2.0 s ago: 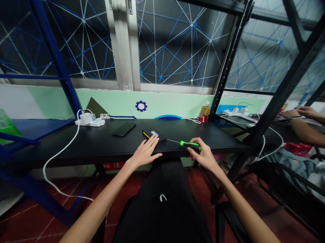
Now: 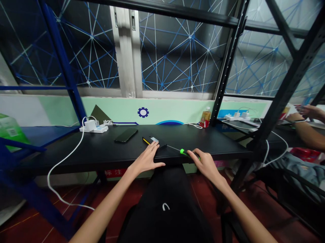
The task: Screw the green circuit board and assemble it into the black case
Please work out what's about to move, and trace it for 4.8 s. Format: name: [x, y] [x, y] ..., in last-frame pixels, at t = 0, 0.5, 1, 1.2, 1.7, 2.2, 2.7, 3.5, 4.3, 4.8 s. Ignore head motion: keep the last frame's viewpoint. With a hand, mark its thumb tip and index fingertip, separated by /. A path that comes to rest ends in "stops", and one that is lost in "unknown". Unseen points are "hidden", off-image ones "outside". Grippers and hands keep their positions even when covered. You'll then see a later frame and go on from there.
right hand: [188, 153]/[191, 156] [187, 154]/[193, 156] [188, 154]/[192, 154] [187, 154]/[192, 151] [187, 156]/[192, 151] [189, 155]/[192, 148] [186, 155]/[189, 150] [188, 154]/[190, 152] [188, 152]/[191, 154] [188, 151]/[191, 155]

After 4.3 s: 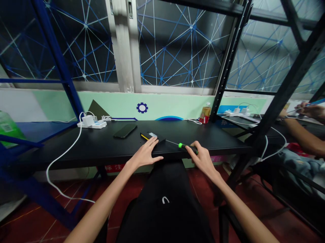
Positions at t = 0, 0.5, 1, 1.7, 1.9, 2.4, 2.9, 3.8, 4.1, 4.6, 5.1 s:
green and black screwdriver: [184, 146] [184, 146] [184, 147] [184, 146] [184, 146] [189, 142] [174, 151] [167, 156] stops
left hand: [162, 158]/[160, 140] [162, 158]/[160, 140] [162, 158]/[159, 140] [163, 158]/[159, 140] [163, 157]/[160, 140] [139, 139]/[140, 138] [139, 143]/[142, 144] [146, 146]/[148, 148] stops
right hand: [187, 147]/[190, 149] [188, 146]/[190, 150] [188, 147]/[190, 150] [185, 150]/[189, 148] [186, 148]/[189, 148] [192, 144]/[195, 144] [178, 155]/[180, 152] [170, 162]/[171, 157] stops

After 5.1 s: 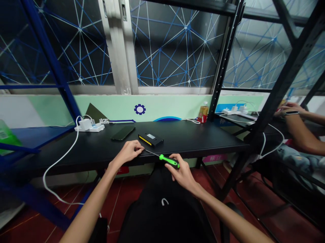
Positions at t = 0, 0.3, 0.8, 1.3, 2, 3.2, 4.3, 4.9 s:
green and black screwdriver: [165, 159] [164, 159] [167, 155] [167, 155] [167, 156] [168, 154] [173, 151] [179, 150]
left hand: [142, 149]/[145, 150] [142, 149]/[145, 150] [146, 147]/[147, 146] [145, 145]/[145, 147] [145, 145]/[145, 148] [145, 146]/[147, 147] [148, 146]/[148, 145] [153, 151]/[154, 142]
right hand: [167, 165]/[169, 160] [167, 166]/[169, 160] [169, 161]/[172, 157] [170, 161]/[172, 157] [170, 161]/[172, 157] [172, 157]/[175, 155] [176, 154]/[178, 153] [182, 150]/[185, 151]

